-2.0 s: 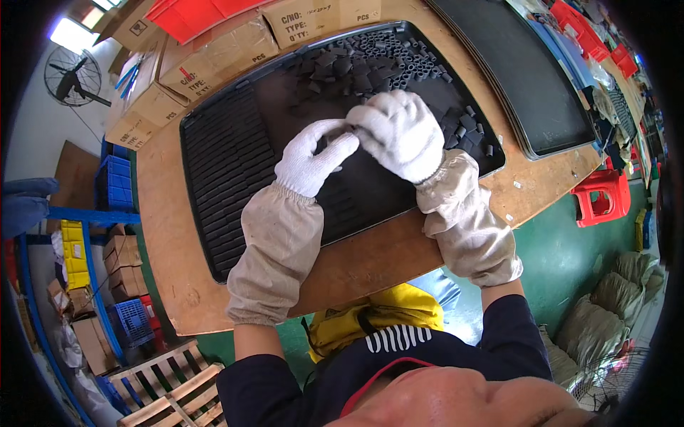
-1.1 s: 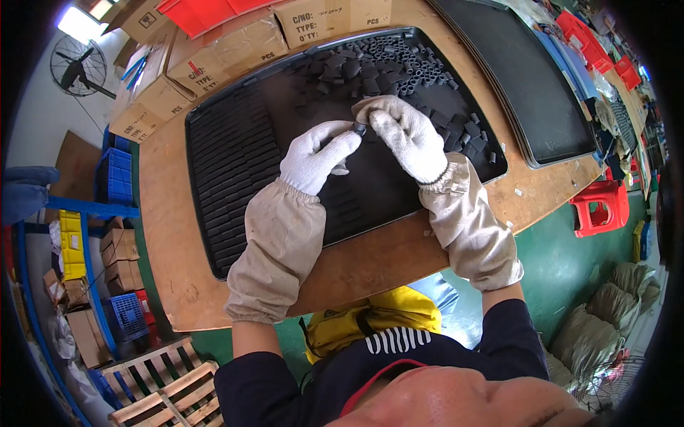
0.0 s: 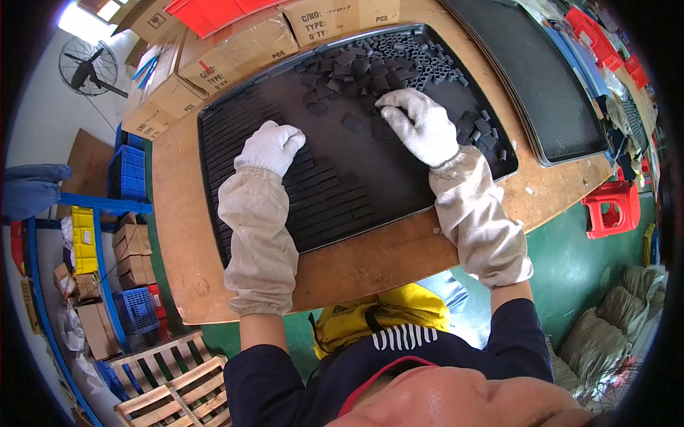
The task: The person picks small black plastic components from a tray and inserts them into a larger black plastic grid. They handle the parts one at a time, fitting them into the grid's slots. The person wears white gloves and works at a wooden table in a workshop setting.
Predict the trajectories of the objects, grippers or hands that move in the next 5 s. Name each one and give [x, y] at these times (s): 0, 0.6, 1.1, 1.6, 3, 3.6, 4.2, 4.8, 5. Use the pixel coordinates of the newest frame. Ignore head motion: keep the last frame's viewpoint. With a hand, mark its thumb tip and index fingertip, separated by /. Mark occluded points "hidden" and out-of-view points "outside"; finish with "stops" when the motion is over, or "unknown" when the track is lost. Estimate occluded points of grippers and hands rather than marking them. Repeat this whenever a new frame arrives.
left hand: [301, 140]/[295, 133] [319, 106]/[363, 120] [320, 107]/[365, 118] [353, 135]/[357, 129] [359, 136]/[363, 129] [360, 135]/[360, 123] [359, 135]/[359, 127] [293, 132]/[289, 120] [293, 135]/[292, 127]
right hand: [386, 115]/[382, 103] [364, 141]/[358, 116] [353, 163]/[348, 144] [370, 132]/[368, 121] [448, 97]/[447, 81] [383, 127]/[378, 108] [371, 137]/[373, 123] [379, 127]/[372, 109] [381, 125]/[374, 108]

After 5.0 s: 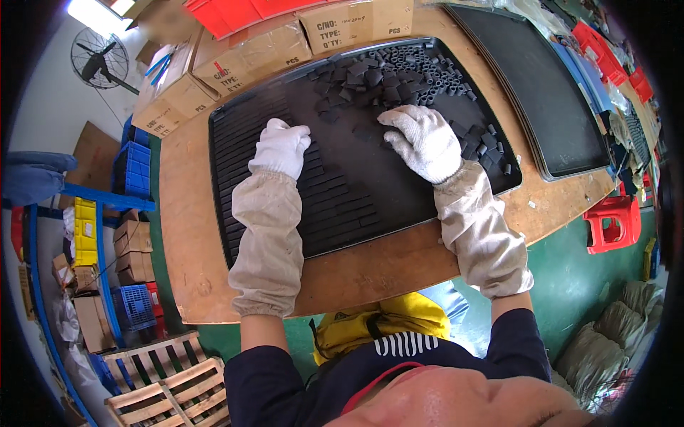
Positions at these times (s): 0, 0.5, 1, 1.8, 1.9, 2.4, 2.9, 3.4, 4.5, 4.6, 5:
small black plastic sleeve: hidden hidden hidden hidden hidden [359, 137] [361, 131] [368, 132] [373, 137] [372, 134] hidden
small bunch of flat black sleeves: hidden [341, 155] hidden hidden hidden [345, 168] [347, 166] [352, 167] [354, 172] [354, 170] hidden
left hand: [304, 142]/[304, 133] [316, 103]/[355, 111] [327, 121]/[352, 111] [351, 138]/[365, 139] [352, 138]/[364, 137] [347, 138]/[358, 131] [352, 135]/[361, 128] [356, 138]/[363, 130] [367, 142]/[367, 133] [366, 140]/[366, 133] [318, 119]/[312, 108]
right hand: [392, 135]/[386, 119] [377, 144]/[376, 121] [353, 181]/[352, 148] [377, 143]/[373, 133] [382, 137]/[379, 122] [453, 94]/[457, 79] [456, 106]/[446, 88] [463, 106]/[459, 82] [388, 138]/[388, 125] [386, 141]/[384, 128] [395, 128]/[393, 118]

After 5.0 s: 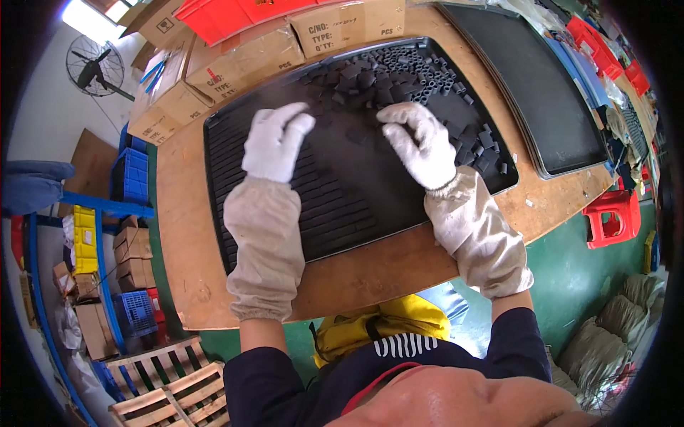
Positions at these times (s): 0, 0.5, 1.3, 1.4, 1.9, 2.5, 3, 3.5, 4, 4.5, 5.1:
left hand: [311, 125]/[305, 114] [297, 145]/[295, 136] [303, 127]/[319, 114] [294, 114]/[330, 108] [340, 135]/[361, 128] [355, 149]/[367, 139] [354, 148]/[358, 140] [351, 146]/[356, 136] [357, 154]/[360, 141] [361, 157]/[363, 145] [354, 151]/[356, 138]
right hand: [389, 132]/[386, 121] [391, 128]/[387, 118] [388, 132]/[386, 119] [380, 138]/[379, 122] [371, 152]/[373, 139] [377, 146]/[372, 137] [430, 105]/[425, 92] [430, 114]/[429, 100] [425, 106]/[423, 95] [374, 151]/[377, 136] [372, 153]/[372, 138]

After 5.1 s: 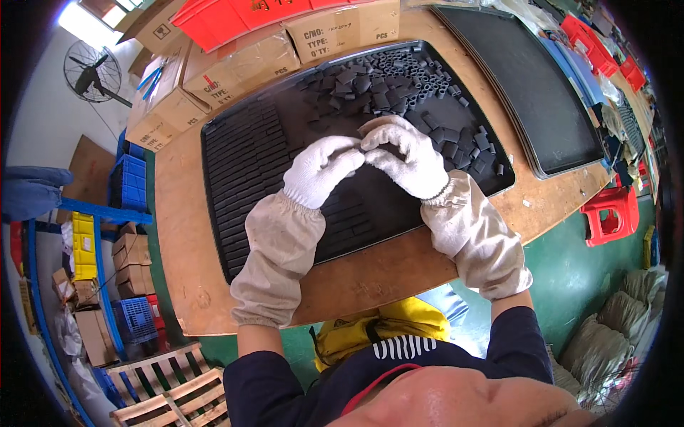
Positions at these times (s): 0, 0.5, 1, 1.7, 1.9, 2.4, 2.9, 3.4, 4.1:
left hand: [351, 155]/[353, 142] [293, 139]/[292, 128] [288, 145]/[304, 136] [326, 144]/[344, 135] [327, 148]/[344, 136] [323, 137]/[333, 120] [337, 132]/[378, 136] [356, 141]/[370, 142] [370, 156]/[371, 147]
right hand: [369, 156]/[369, 141] [372, 150]/[372, 133] [378, 148]/[373, 131] [396, 135]/[399, 120] [381, 162]/[400, 123] [393, 134]/[391, 130] [370, 158]/[361, 143] [392, 142]/[382, 126] [466, 105]/[465, 87]

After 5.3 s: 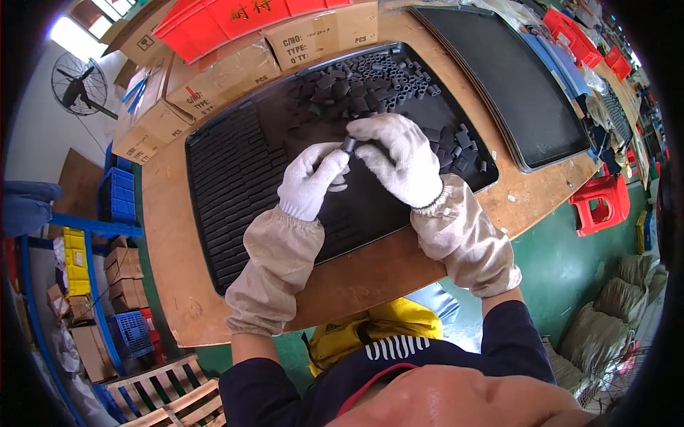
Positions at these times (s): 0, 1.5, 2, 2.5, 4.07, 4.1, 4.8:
left hand: [341, 155]/[342, 149] [270, 142]/[276, 132] [225, 154]/[241, 143] [261, 141]/[265, 134] [261, 129]/[246, 108] [272, 125]/[254, 100] [317, 125]/[310, 88]
right hand: [364, 155]/[357, 139] [376, 158]/[372, 145] [476, 217]/[477, 210] [463, 215]/[469, 209] [458, 223]/[461, 216] [459, 223]/[461, 217] [461, 230]/[462, 222]

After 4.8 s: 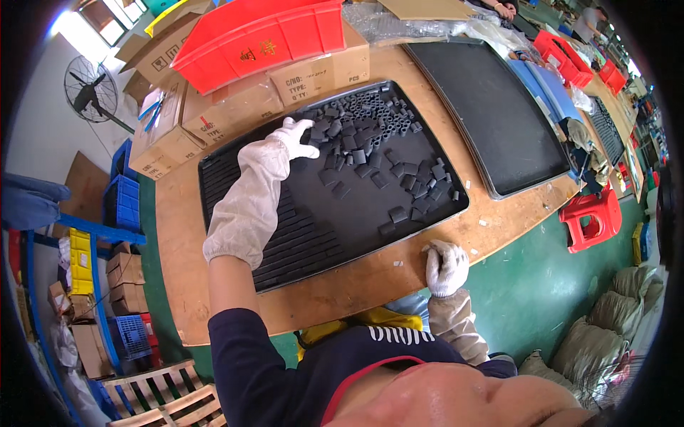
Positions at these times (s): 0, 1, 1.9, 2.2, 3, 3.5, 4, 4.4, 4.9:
handful of flat black sleeves: hidden hidden hidden hidden hidden [373, 150] [374, 144] [372, 154] [352, 182]
left hand: [313, 156]/[308, 121] [330, 146]/[322, 130] [382, 178]/[375, 153] [398, 194]/[392, 160] [405, 178]/[405, 166] [375, 144]/[376, 132] [362, 134]/[367, 128] [371, 131]/[376, 133] [349, 171]/[358, 162]
right hand: [434, 250]/[434, 243] [432, 251]/[433, 243] [429, 251]/[432, 244] [428, 251]/[431, 244] [427, 252]/[431, 243] [429, 250]/[431, 242] [429, 251]/[433, 242] [431, 249]/[433, 241] [405, 191]/[409, 169]

